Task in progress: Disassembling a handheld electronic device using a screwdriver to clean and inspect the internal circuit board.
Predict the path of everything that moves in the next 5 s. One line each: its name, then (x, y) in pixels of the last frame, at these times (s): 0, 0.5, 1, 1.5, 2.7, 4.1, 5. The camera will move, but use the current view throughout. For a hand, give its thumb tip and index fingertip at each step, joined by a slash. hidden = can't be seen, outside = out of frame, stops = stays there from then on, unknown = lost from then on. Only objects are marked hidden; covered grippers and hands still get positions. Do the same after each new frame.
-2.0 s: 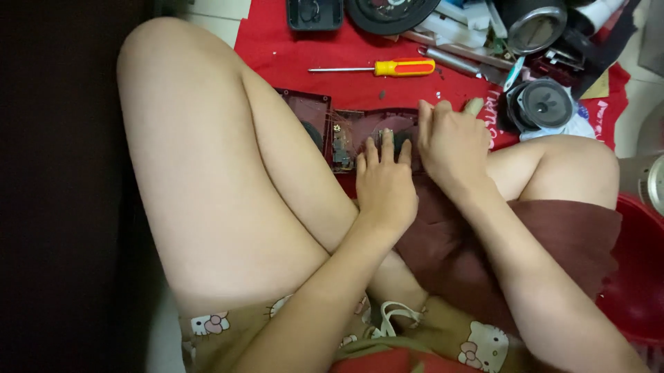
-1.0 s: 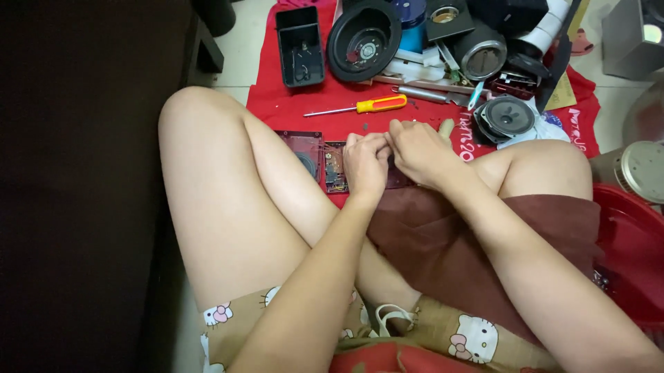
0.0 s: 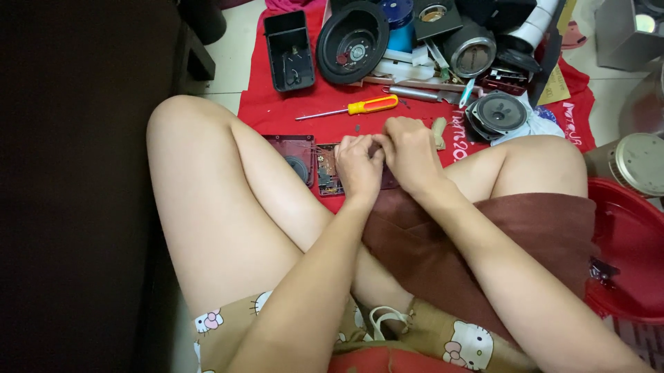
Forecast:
small black screwdriver: hidden hidden hidden hidden (334, 135) (316, 136) (388, 135)
left hand: (382, 150)/(380, 151) (380, 150)/(379, 147) (376, 147)/(376, 144) (375, 147)/(374, 145) (341, 129)/(341, 133) (323, 128)/(326, 134) (392, 160)/(387, 156)
right hand: (373, 136)/(388, 142) (378, 134)/(392, 138) (372, 132)/(388, 136) (373, 132)/(385, 134) (376, 152)/(378, 148) (373, 132)/(379, 134) (374, 141)/(381, 148)

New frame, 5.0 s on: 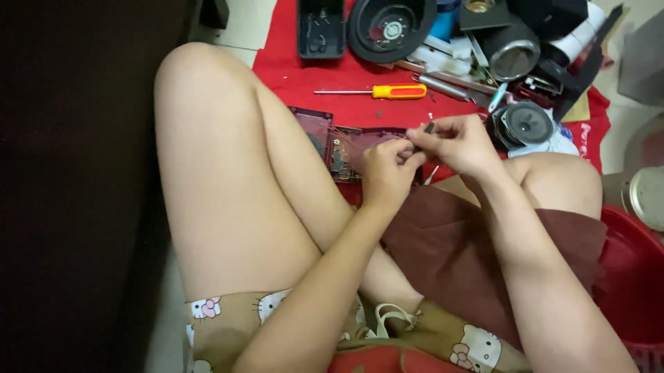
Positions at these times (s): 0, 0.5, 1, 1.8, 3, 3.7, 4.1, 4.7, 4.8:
small black screwdriver: (426, 131) (450, 173) (442, 170) (441, 172) hidden hidden hidden hidden hidden
maroon device casing half with circuit board: (371, 154) (384, 150) (383, 145) (381, 148) (379, 149) (376, 148) (377, 150) stops
left hand: (421, 158)/(418, 153) (401, 191)/(387, 187) (400, 184)/(386, 188) (400, 186)/(387, 188) (404, 174)/(406, 173) (407, 170)/(409, 171) (410, 171)/(413, 173) (412, 172)/(412, 174) (415, 176)/(416, 175)
right hand: (410, 135)/(415, 144) (432, 169)/(431, 164) (424, 167)/(424, 161) (425, 168)/(424, 164) (413, 168)/(424, 172) (418, 168)/(424, 171) (419, 168)/(431, 168) (419, 168)/(429, 174) (421, 171)/(428, 174)

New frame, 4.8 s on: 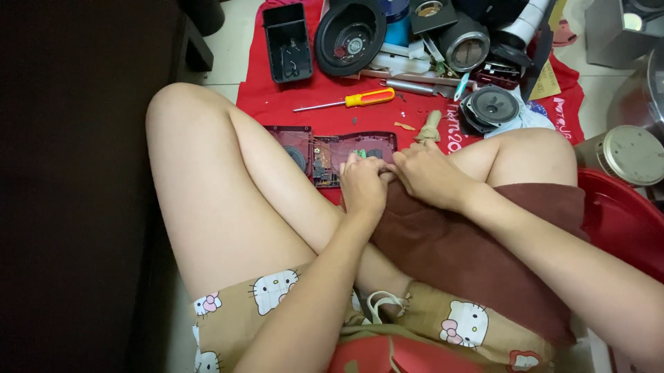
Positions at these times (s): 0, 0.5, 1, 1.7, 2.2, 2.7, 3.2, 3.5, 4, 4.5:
left hand: (393, 173)/(394, 172) (385, 176)/(390, 179) (384, 174)/(384, 176) (385, 177)/(389, 178) (386, 176)/(387, 171) (390, 172)/(392, 174) (381, 174)/(382, 176) (370, 179)/(376, 177) (389, 168)/(390, 170) (389, 176)/(395, 174)
right hand: (395, 167)/(403, 169) (394, 174)/(399, 173) (397, 177)/(398, 169) (390, 176)/(398, 178) (401, 170)/(399, 173) (394, 166)/(416, 177) (382, 174)/(391, 173) (385, 175)/(388, 174) (393, 174)/(406, 176) (397, 174)/(399, 171)

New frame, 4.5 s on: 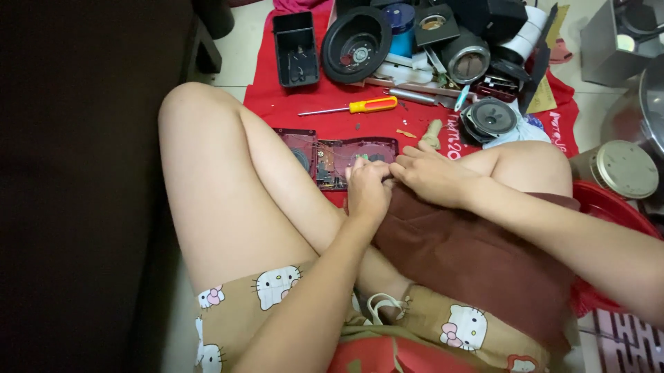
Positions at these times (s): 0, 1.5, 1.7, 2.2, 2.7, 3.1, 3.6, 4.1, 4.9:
right hand: (401, 176)/(403, 174) (407, 172)/(407, 176) (399, 172)/(412, 174) (401, 168)/(412, 170) (401, 166)/(416, 170) (403, 169)/(409, 170) (401, 170)/(411, 170) (402, 171)/(410, 169) (411, 163)/(415, 164)

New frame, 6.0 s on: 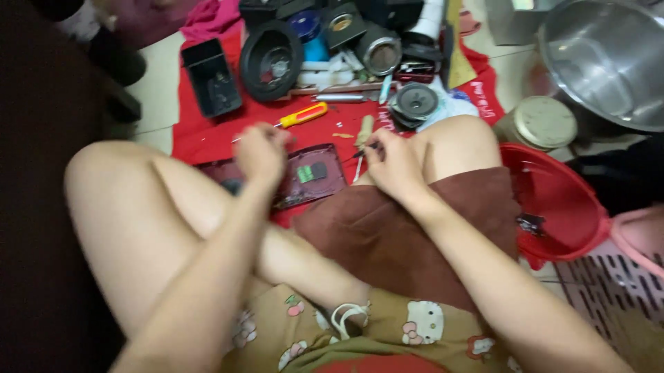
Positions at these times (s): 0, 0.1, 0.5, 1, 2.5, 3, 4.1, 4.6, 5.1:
small black screwdriver: (359, 153) (363, 154) (366, 152) (365, 153) (330, 142) (328, 142) hidden hidden hidden
maroon device casing half with circuit board: (303, 176) (303, 176) (303, 176) (303, 176) (287, 178) (286, 177) (287, 187) stops
left hand: (286, 136)/(280, 139) (249, 111)/(243, 111) (223, 99)/(218, 99) (218, 110)/(219, 82) (314, 188)/(300, 167) (311, 184)/(300, 168) (313, 160)/(312, 154) (313, 157)/(316, 158) (311, 157)/(317, 163)
right hand: (368, 153)/(365, 148) (370, 154)/(367, 149) (372, 155)/(370, 149) (372, 158)/(369, 151) (319, 141)/(317, 140) (316, 140)/(316, 141) (313, 148)/(322, 149) (308, 152)/(320, 152) (310, 146)/(333, 150)

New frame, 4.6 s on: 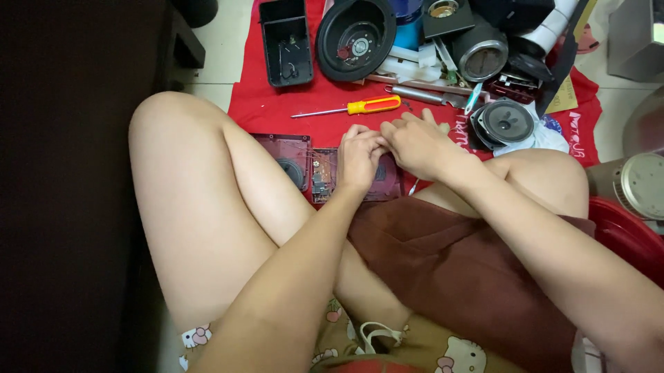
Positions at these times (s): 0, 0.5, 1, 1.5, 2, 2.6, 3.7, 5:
left hand: (387, 145)/(390, 147) (386, 145)/(390, 153) (390, 143)/(396, 147) (392, 146)/(395, 148) (376, 149)/(383, 153) (375, 145)/(377, 154) (380, 144)/(382, 142) (394, 146)/(392, 139)
right hand: (384, 139)/(395, 141) (387, 133)/(409, 143) (387, 138)/(405, 133) (392, 140)/(405, 145) (382, 139)/(386, 139) (375, 128)/(399, 145) (377, 132)/(395, 140) (393, 129)/(397, 134)

